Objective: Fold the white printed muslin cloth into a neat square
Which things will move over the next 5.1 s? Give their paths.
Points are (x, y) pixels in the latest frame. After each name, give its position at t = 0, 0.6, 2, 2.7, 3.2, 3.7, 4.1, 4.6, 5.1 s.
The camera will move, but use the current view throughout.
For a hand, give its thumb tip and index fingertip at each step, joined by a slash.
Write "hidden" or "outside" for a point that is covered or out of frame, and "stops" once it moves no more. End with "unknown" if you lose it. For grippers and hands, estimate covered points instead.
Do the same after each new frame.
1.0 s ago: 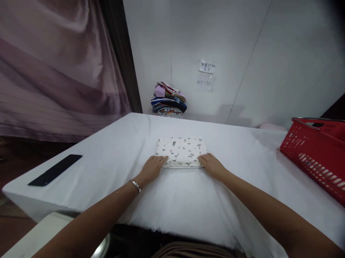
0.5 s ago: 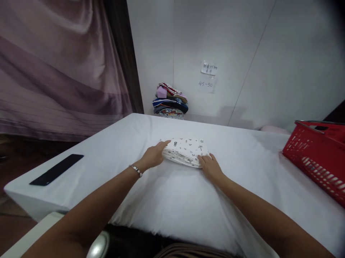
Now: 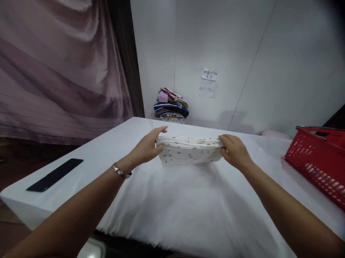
white printed muslin cloth: (190, 150) (195, 177) (194, 177) (192, 175) (208, 176) (212, 177) (213, 176) (212, 178) (211, 179)
left hand: (161, 145)/(168, 128) (171, 150)/(173, 149) (185, 159)/(184, 151) (175, 151)/(170, 149) (182, 170)/(177, 174) (190, 162)/(189, 167) (198, 154)/(196, 157) stops
right hand: (224, 148)/(217, 138) (211, 154)/(208, 148) (203, 162)/(206, 153) (220, 183)/(226, 171) (234, 158)/(239, 147) (211, 164)/(209, 157) (202, 165)/(199, 159) (202, 146)/(201, 143) (199, 144)/(197, 145)

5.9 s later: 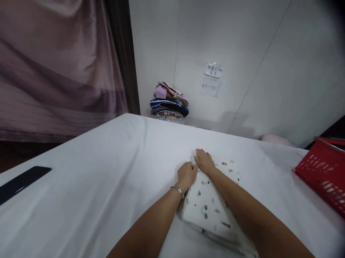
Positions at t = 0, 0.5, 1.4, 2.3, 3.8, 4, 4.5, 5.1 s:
white printed muslin cloth: (216, 199) (216, 200) (214, 194) (216, 196) (214, 193) (214, 192) (227, 191) (226, 191)
left hand: (196, 165)/(194, 170) (195, 165)/(193, 170) (192, 166)/(192, 168) (193, 166)/(192, 168) (198, 170)/(203, 167) (199, 170)/(203, 167) (210, 182)/(214, 177) (208, 180)/(207, 184)
right hand: (196, 157)/(195, 150) (197, 161)/(197, 153) (196, 169)/(196, 162) (187, 186)/(190, 173) (234, 185)/(241, 175) (232, 184)/(239, 172) (238, 174)/(237, 163) (201, 162)/(197, 155)

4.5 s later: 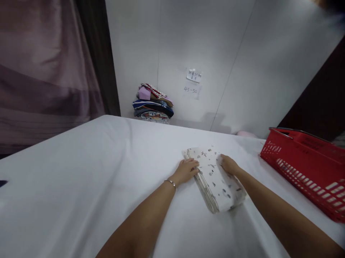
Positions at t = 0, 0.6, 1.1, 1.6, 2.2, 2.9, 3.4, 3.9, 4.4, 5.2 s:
white printed muslin cloth: (213, 176) (213, 175) (212, 175) (217, 175) (219, 176) (225, 177) (225, 177) (225, 177) (217, 175) (221, 177)
left hand: (198, 171)/(202, 166) (197, 169)/(196, 173) (194, 168)/(195, 171) (191, 168)/(197, 167) (193, 166)/(197, 167) (194, 158)/(194, 153) (202, 162)/(201, 156) (202, 170)/(203, 164) unknown
right hand: (221, 162)/(219, 154) (189, 156)/(186, 151) (189, 156)/(187, 151) (203, 182)/(200, 172) (200, 197)/(198, 178) (201, 200)/(199, 180) (201, 201)/(198, 181) (217, 211)/(212, 187) (241, 179)/(237, 174) (247, 185)/(252, 192)

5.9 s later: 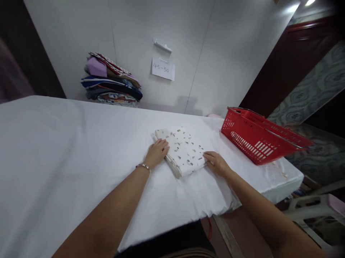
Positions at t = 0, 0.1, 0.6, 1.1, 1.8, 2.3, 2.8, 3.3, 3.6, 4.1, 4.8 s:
white printed muslin cloth: (183, 150) (182, 150) (183, 150) (180, 151) (177, 152) (177, 153) (177, 154) (178, 153) (178, 153) (184, 152) (186, 150)
left hand: (168, 147)/(169, 144) (168, 147)/(169, 144) (167, 148)/(169, 145) (167, 149)/(169, 147) (168, 150)/(168, 152) (169, 151)/(168, 153) (168, 151)/(167, 153) (172, 155)/(170, 157) (168, 150)/(169, 152) (163, 145)/(167, 146) (163, 138)/(164, 134)
right hand: (208, 161)/(203, 156) (208, 161)/(202, 156) (210, 165)/(204, 161) (190, 165)/(185, 158) (163, 135)/(159, 134) (159, 134)/(155, 133) (159, 137)/(153, 137) (159, 136)/(159, 131) (167, 140)/(165, 135) (176, 170)/(171, 160) (177, 181)/(170, 165)

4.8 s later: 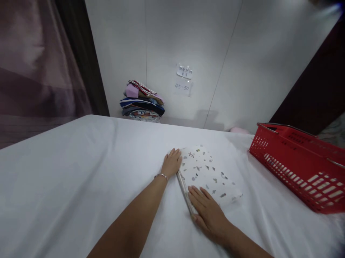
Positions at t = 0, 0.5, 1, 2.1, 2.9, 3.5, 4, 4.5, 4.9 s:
white printed muslin cloth: (207, 177) (204, 177) (207, 178) (211, 174) (211, 174) (211, 174) (212, 170) stops
left hand: (181, 158)/(182, 153) (181, 157)/(182, 152) (181, 157)/(181, 153) (180, 160)/(181, 163) (179, 159)/(181, 163) (179, 160)/(182, 160) (180, 162)/(187, 161) stops
right hand: (194, 217)/(187, 195) (217, 183)/(216, 170) (224, 173)/(225, 167) (185, 157)/(188, 151) (194, 150)/(197, 145) (185, 164)/(188, 156) (191, 171)/(192, 163) (212, 180)/(214, 171) (218, 174)/(219, 167)

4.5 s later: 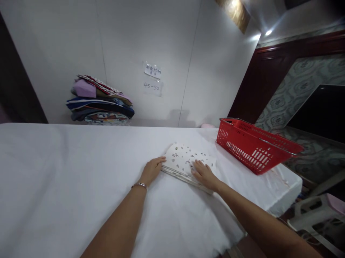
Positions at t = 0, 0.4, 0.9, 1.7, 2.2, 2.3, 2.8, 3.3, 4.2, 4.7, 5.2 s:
left hand: (160, 163)/(166, 161) (160, 163)/(166, 161) (159, 163)/(166, 161) (159, 164)/(166, 162) (160, 163)/(167, 162) (160, 163)/(167, 161) (160, 163)/(167, 162) (166, 175)/(177, 165) (171, 168)/(178, 166) (171, 163)/(180, 159) (159, 147)/(174, 133)
right hand: (191, 173)/(192, 164) (195, 166)/(196, 160) (189, 157)/(191, 151) (165, 151)/(168, 146) (163, 164)/(165, 156) (164, 163)/(165, 156) (199, 186)/(195, 176) (205, 190)/(199, 179) (210, 186)/(199, 176) (215, 176)/(202, 165) (228, 162)/(213, 145)

